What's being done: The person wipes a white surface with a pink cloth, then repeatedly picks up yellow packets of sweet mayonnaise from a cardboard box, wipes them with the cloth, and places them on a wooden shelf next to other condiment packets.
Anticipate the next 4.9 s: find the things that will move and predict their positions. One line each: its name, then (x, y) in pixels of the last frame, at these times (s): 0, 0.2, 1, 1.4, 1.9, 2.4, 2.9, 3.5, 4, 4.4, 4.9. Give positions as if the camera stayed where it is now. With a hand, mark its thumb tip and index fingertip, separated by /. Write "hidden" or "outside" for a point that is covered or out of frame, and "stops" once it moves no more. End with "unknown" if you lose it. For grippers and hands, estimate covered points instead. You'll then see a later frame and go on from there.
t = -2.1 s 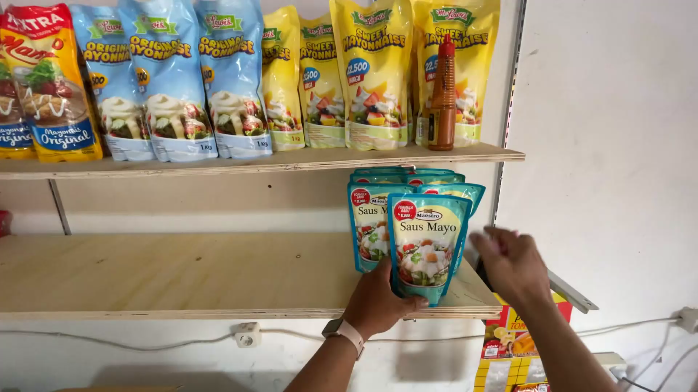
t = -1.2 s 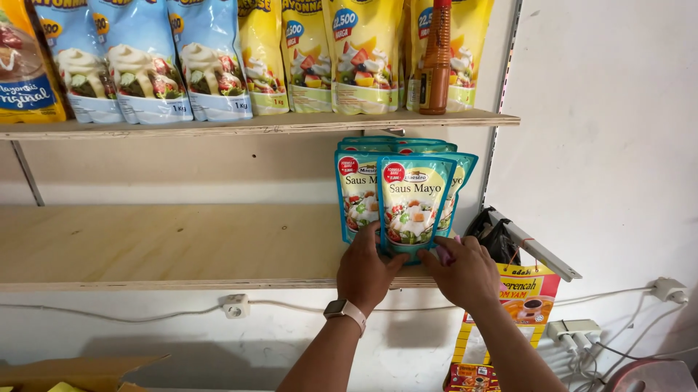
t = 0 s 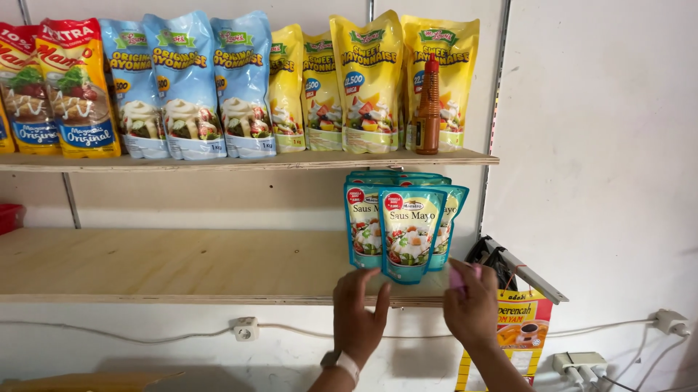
pink cloth: (460, 278) (404, 340) outside outside outside outside outside outside outside outside outside
right hand: (444, 291)/(443, 268) (404, 339)/(415, 311) outside outside outside outside outside outside outside outside outside

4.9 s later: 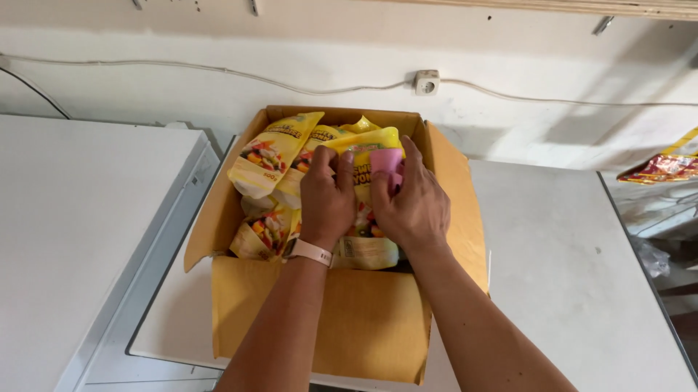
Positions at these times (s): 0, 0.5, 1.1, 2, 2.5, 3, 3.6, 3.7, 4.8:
pink cloth: (386, 167) (395, 164) (353, 98) (344, 86) (332, 104) (353, 105) (334, 143) (331, 149) (362, 116)
yellow sweet mayonnaise pouch: (365, 196) (368, 192) (374, 174) (352, 160) (364, 163) (349, 149) (345, 135) (335, 129) (349, 151)
left hand: (350, 154)/(341, 164) (346, 139)/(360, 143) (331, 118)/(350, 126) (320, 94)/(351, 93) (329, 102)/(358, 97) (318, 87)/(346, 74) (292, 90)/(319, 75) (284, 93)/(307, 75) (314, 85)/(344, 95)
right hand: (385, 173)/(409, 136) (385, 167)/(398, 138) (337, 115)/(343, 100) (356, 96)/(359, 75) (344, 110)/(341, 80) (349, 109)/(338, 94) (336, 159)/(319, 149) (331, 167)/(319, 164) (375, 128)/(359, 105)

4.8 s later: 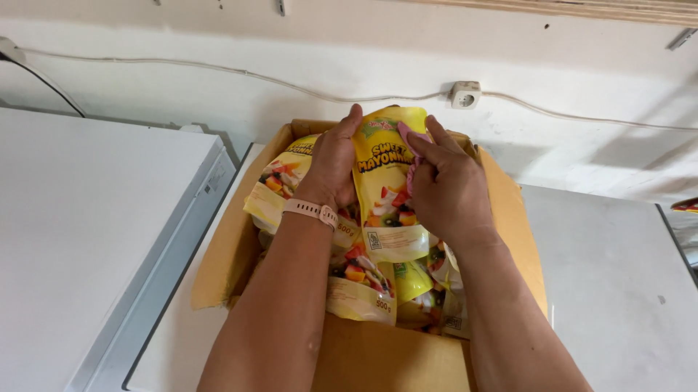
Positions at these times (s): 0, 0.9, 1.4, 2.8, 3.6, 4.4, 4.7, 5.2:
pink cloth: (412, 147) (424, 211) (430, 185) (333, 149) (441, 131) (389, 167) (402, 181) (398, 172)
yellow sweet mayonnaise pouch: (390, 183) (384, 178) (383, 192) (377, 166) (372, 170) (334, 146) (342, 138) (458, 127)
left hand: (355, 105)/(387, 117) (310, 79)/(378, 78) (358, 126)/(373, 132) (327, 116)/(368, 109) (322, 113)/(367, 109) (258, 106)/(289, 82) (247, 105)/(271, 75) (318, 104)/(374, 120)
right hand: (427, 162)/(409, 133) (421, 161)/(405, 171) (416, 184)/(411, 185) (343, 149)/(336, 138) (439, 135)/(440, 135) (390, 168)/(388, 155) (437, 138)/(401, 152) (422, 131)/(475, 99)

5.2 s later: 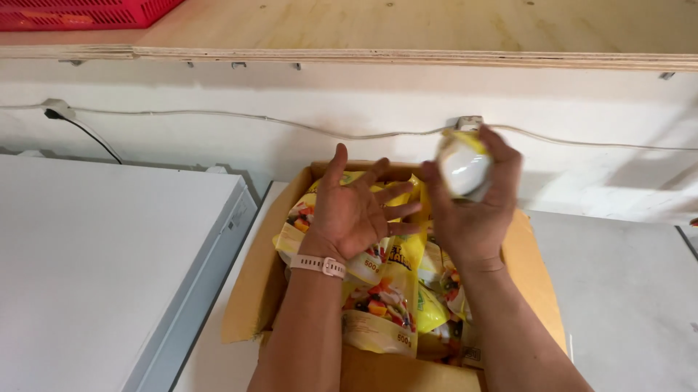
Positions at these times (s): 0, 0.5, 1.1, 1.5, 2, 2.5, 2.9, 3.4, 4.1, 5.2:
pink cloth: (412, 203) (407, 193) (453, 200) (444, 190) (429, 181) (393, 177) (442, 186) (417, 165) (421, 176) (413, 166)
yellow sweet mayonnaise pouch: (462, 163) (389, 199) (401, 213) (400, 175) (387, 204) (395, 180) (385, 184) (398, 184) (383, 192) (367, 193)
left hand: (337, 146)/(387, 157) (373, 194)/(400, 181) (369, 177)/(406, 189) (378, 165)/(338, 155) (356, 171)/(342, 196) (359, 154)/(353, 167) (334, 158)/(334, 159) (368, 158)/(369, 167) (343, 153)/(346, 171) (321, 165)/(319, 168)
right hand: (431, 168)/(476, 139) (413, 178)/(412, 157) (465, 167)/(471, 176) (478, 162)/(485, 169) (419, 180)/(435, 164) (392, 201)/(378, 169) (446, 183)/(446, 177) (414, 167)/(423, 160) (413, 181)/(413, 171) (419, 176)/(423, 170)

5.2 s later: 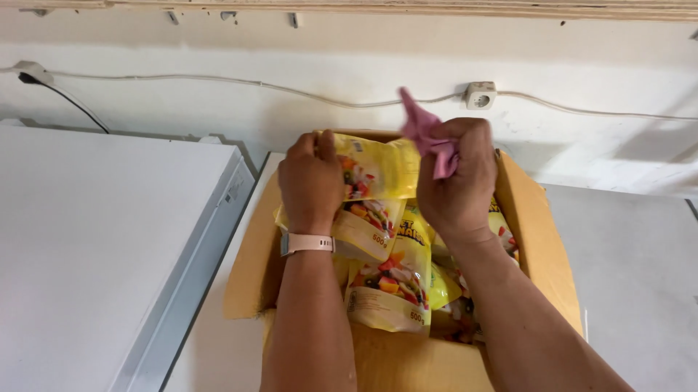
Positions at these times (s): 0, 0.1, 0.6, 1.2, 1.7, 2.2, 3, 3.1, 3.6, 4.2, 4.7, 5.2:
pink cloth: (429, 136) (364, 168) (412, 123) (418, 123) (408, 117) (412, 149) (442, 115) (433, 115) (452, 125) (491, 132) (486, 126) (500, 148)
yellow sweet mayonnaise pouch: (376, 167) (405, 162) (385, 179) (389, 166) (400, 176) (386, 160) (429, 223) (431, 214) (433, 224) (441, 222) (419, 149) (417, 163)
left hand: (326, 135)/(323, 138) (342, 139)/(342, 144) (344, 138)/(345, 152) (355, 127)/(355, 157) (361, 130)/(366, 155) (350, 117)/(352, 144) (381, 107)/(387, 144) (391, 104)/(384, 120) (393, 113)/(409, 123) (469, 186)/(469, 189) (405, 120)/(408, 113) (393, 131)/(385, 127)
right hand: (436, 148)/(440, 140) (400, 164)/(398, 150) (426, 148)/(420, 125) (415, 162)/(410, 130) (392, 160)/(402, 115) (432, 153)/(420, 134) (485, 121)/(460, 116) (463, 124)/(432, 128) (421, 145)/(413, 138) (537, 119)/(512, 126) (492, 115)/(464, 136) (469, 142)/(481, 128)

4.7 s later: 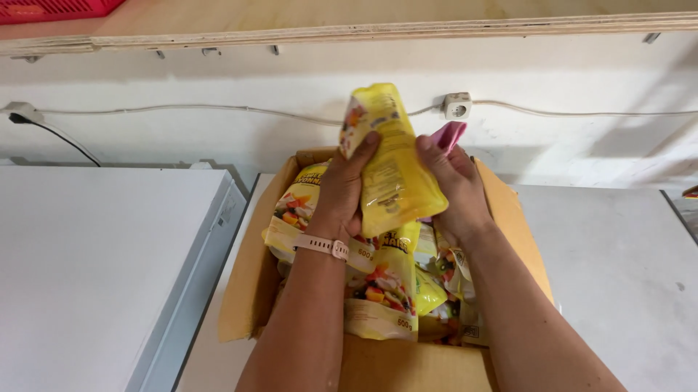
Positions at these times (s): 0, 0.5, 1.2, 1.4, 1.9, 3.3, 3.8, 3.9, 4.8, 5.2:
pink cloth: (448, 137) (462, 156) (505, 107) (556, 82) outside outside outside outside outside outside
yellow sweet mayonnaise pouch: (390, 161) (391, 174) (440, 159) (473, 163) outside outside outside outside outside outside
left hand: (374, 136)/(378, 129) (367, 145)/(360, 142) (468, 191)/(458, 162) (501, 177)/(490, 157) outside outside outside outside outside outside
right hand: (451, 127)/(431, 147) (433, 152)/(443, 140) (495, 90)/(479, 87) (561, 60)/(533, 77) outside outside outside outside outside outside

